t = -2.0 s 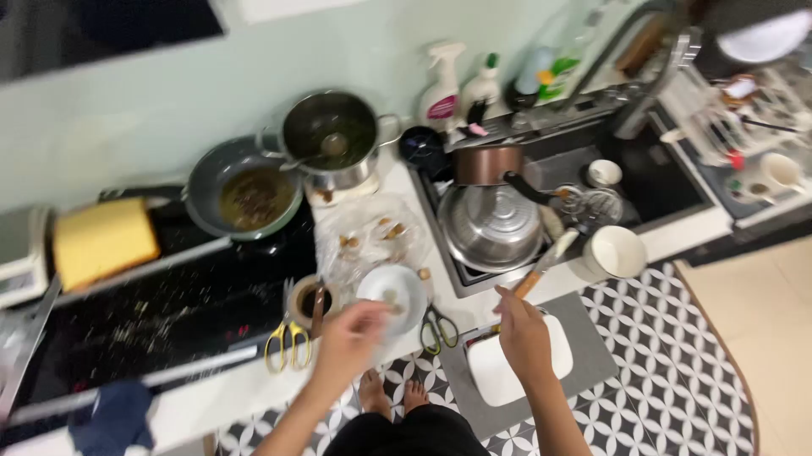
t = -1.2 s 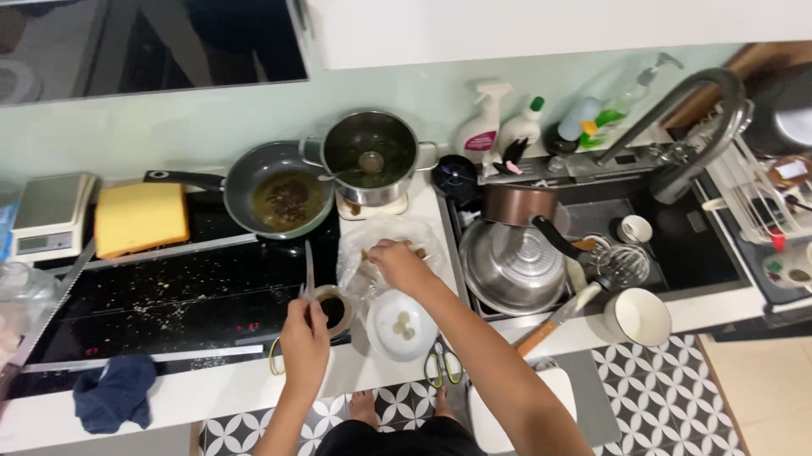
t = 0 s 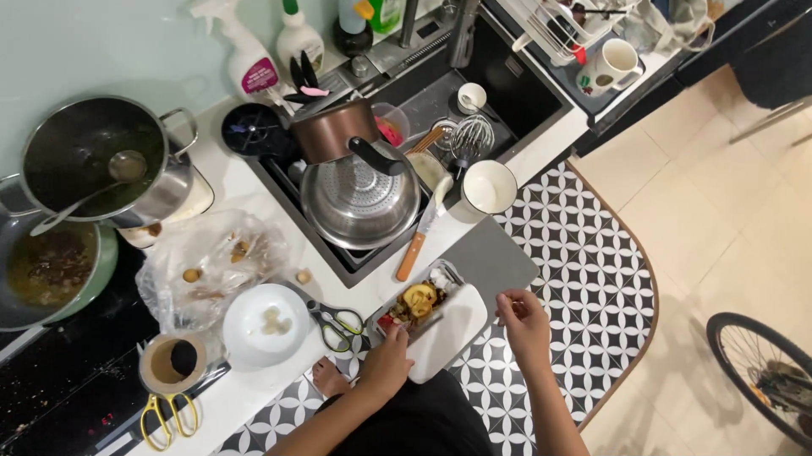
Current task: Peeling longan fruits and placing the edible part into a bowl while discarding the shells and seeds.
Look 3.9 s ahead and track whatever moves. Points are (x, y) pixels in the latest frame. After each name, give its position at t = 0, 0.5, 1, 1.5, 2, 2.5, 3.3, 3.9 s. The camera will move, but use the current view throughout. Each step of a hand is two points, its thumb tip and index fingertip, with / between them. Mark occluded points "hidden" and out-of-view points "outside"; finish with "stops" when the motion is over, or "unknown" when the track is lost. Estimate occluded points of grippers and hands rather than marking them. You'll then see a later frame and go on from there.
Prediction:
small knife with dark wooden handle: hidden hidden (367, 364) (362, 366) hidden hidden (285, 311) hidden
longan fruit: hidden hidden hidden hidden hidden (456, 304) (461, 283) (491, 288)
left hand: (414, 363)/(402, 338) (412, 366)/(411, 360) (383, 359)/(386, 356) (378, 359)/(381, 356) (385, 361)/(383, 366) (430, 325)/(430, 284) (317, 276)/(316, 273) (448, 286)/(452, 274)
right hand: (499, 297)/(501, 297) (446, 317)/(447, 319) (410, 303)/(411, 292) (415, 303)/(419, 293) (424, 318)/(432, 311) (462, 315)/(452, 301) (466, 284)/(458, 273) (493, 300)/(489, 281)

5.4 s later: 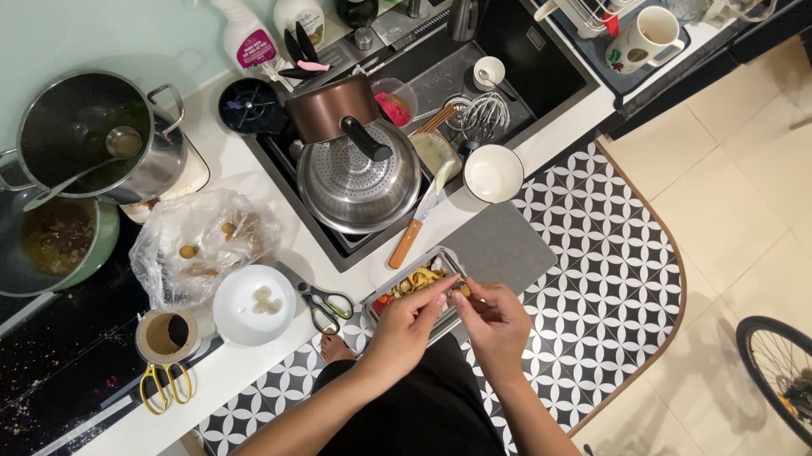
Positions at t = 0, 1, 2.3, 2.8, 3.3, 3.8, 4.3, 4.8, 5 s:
small knife with dark wooden handle: (425, 308) (431, 315) (432, 318) (380, 336) (369, 339) (360, 342) (216, 376) (199, 377) (213, 367)
longan fruit: (463, 289) (464, 299) (468, 308) (474, 289) (464, 269) (400, 274) (251, 303) stops
left hand: (444, 298)/(457, 277) (448, 315)/(461, 289) (447, 317)/(460, 296) (435, 335)/(471, 308) (445, 301)/(437, 313) (375, 289)/(378, 289) (225, 341)/(229, 340) (222, 354)/(226, 356) (232, 346)/(238, 347)
right hand: (460, 297)/(468, 286) (477, 298)/(464, 288) (478, 290)/(461, 307) (480, 273)/(469, 294) (474, 270)/(465, 260) (409, 278)/(400, 263) (255, 302)/(250, 300) (254, 290)/(247, 291) (249, 287)/(245, 285)

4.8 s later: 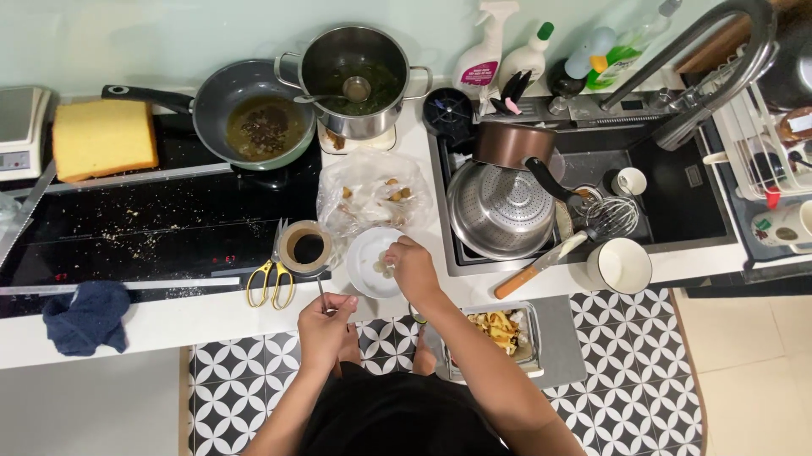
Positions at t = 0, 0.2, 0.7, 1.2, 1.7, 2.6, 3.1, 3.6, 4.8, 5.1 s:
small knife with dark wooden handle: (325, 308) (342, 306) (359, 325) (378, 345) (279, 341) (518, 351) (556, 373) (548, 363) (544, 358) (539, 358)
longan fruit: (346, 193) (346, 193) (346, 193) (346, 193) (338, 177) (557, 340) (592, 373) (586, 360) (573, 356) (570, 358)
left hand: (353, 299)/(351, 302) (367, 298)/(367, 301) (497, 352)/(493, 349) (402, 299)/(388, 307) (300, 313)/(287, 330) (543, 361)/(560, 327) (584, 385)/(596, 364) (580, 362)/(592, 347) (569, 362)/(582, 346) (565, 361)/(579, 347)
right hand: (395, 260)/(390, 258) (398, 256)/(396, 253) (523, 331)/(526, 327) (412, 221)/(408, 214) (346, 196)/(337, 184) (556, 351)/(557, 328) (585, 381)/(593, 357) (576, 365)/(582, 353) (582, 353)/(561, 347) (579, 350)/(558, 351)

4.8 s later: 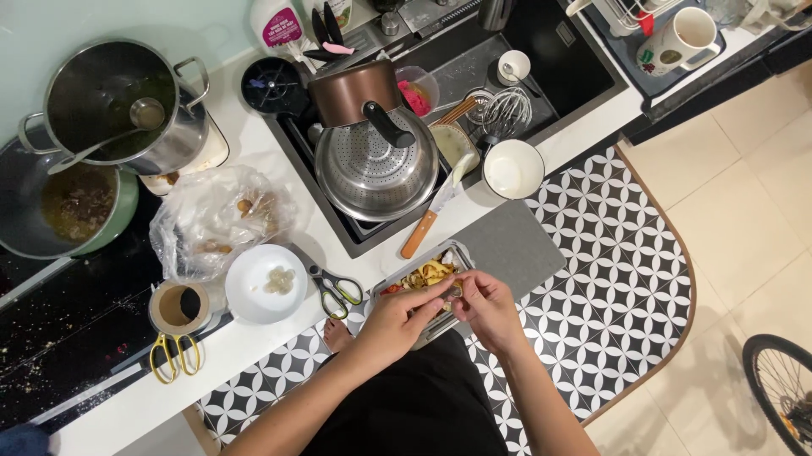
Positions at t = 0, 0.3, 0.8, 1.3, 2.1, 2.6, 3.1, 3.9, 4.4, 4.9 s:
small knife with dark wooden handle: (416, 310) (413, 312) (390, 317) (372, 323) hidden hidden (226, 192) (335, 344) (400, 319) (413, 313)
longan fruit: (455, 290) (453, 293) (456, 289) (456, 278) (257, 267) hidden hidden hidden hidden hidden
longan fruit: (244, 205) (244, 205) (244, 205) (244, 205) (244, 205) (244, 205) (244, 205) (418, 276) (456, 287) (464, 289)
left hand: (440, 304)/(451, 281) (437, 304)/(449, 283) (436, 304)/(453, 277) (411, 323)/(440, 284) (293, 314)/(293, 295) (275, 252)/(276, 255) (232, 209)/(227, 198) (354, 269)/(375, 278) (429, 316)/(440, 280) (442, 310)/(453, 287)
right hand: (471, 279)/(454, 281) (466, 278)/(453, 285) (464, 270)/(444, 290) (465, 273)/(445, 272) (302, 267)/(304, 267) (426, 280)/(431, 270) (416, 294)/(412, 286) (408, 290)/(412, 267) (450, 300)/(453, 275) (461, 297)/(463, 278)

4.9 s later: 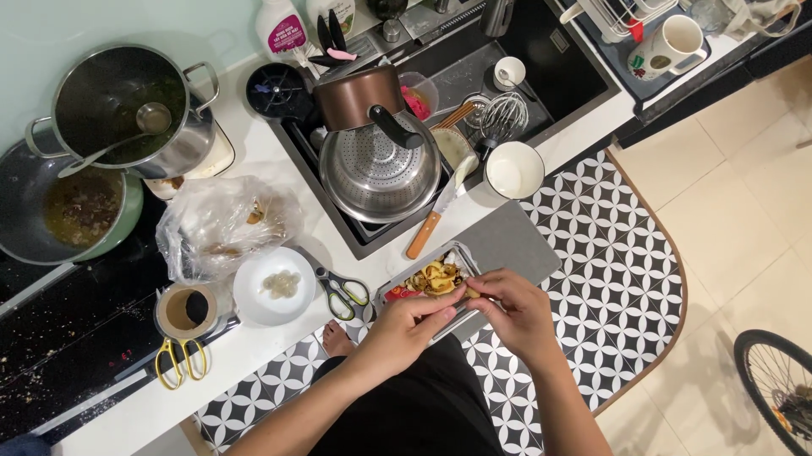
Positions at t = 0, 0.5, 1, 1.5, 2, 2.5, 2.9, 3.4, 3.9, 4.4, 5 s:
small knife with dark wooden handle: (425, 317) (430, 303) (428, 305) (426, 307) (421, 311) (381, 325) (392, 327) (419, 308) (415, 303) (419, 306) (419, 313)
longan fruit: (471, 293) (469, 276) (466, 276) (463, 288) (464, 294) (466, 293) (465, 274) (464, 279) (462, 285) (458, 287) (461, 293)
left hand: (454, 313)/(463, 291) (457, 289)/(467, 271) (432, 285)/(426, 272) (451, 299)/(461, 275) (446, 303)/(460, 283) (430, 314)/(459, 285) (438, 306)/(441, 287) (450, 298)/(458, 274) (444, 292)/(456, 278) (445, 297)/(452, 276) (449, 304)/(461, 283)
right hand: (471, 300)/(472, 281) (467, 284)/(473, 273) (475, 280)/(475, 267) (476, 284)/(461, 277) (472, 285)/(459, 283) (466, 284)/(463, 299) (476, 274)/(465, 266) (465, 291)/(471, 275) (467, 294)/(471, 281) (469, 289)/(461, 276) (469, 290)/(462, 282)

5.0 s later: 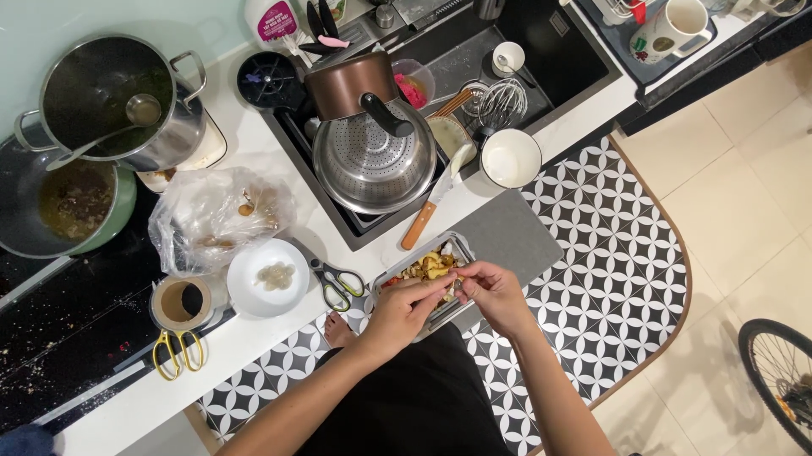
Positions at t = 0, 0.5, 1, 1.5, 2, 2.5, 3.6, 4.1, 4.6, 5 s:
small knife with dark wooden handle: (412, 305) (377, 310) (374, 313) (372, 315) (300, 257) (211, 184) hidden (411, 303) (399, 310) (402, 303)
longan fruit: (457, 285) (461, 272) (449, 254) (277, 271) hidden hidden hidden hidden hidden hidden
longan fruit: hidden hidden hidden hidden (217, 198) hidden hidden (458, 274) (443, 281) (439, 275)
left hand: (443, 296)/(454, 275) (436, 294)/(452, 270) (419, 303)/(413, 275) (437, 301)/(431, 282) (227, 295)/(230, 298) (213, 196)/(214, 192) (433, 287)/(420, 287) (440, 298)/(446, 261) (424, 306)/(438, 274) (425, 293)/(438, 268)
right hand: (465, 281)/(458, 274) (459, 271)/(457, 271) (462, 252)/(455, 247) (273, 274)/(272, 270) (341, 262)/(341, 254) (427, 278)/(430, 264) (476, 276)/(472, 269) (463, 285)/(459, 261) (448, 293)/(449, 267) (440, 288)/(445, 266)

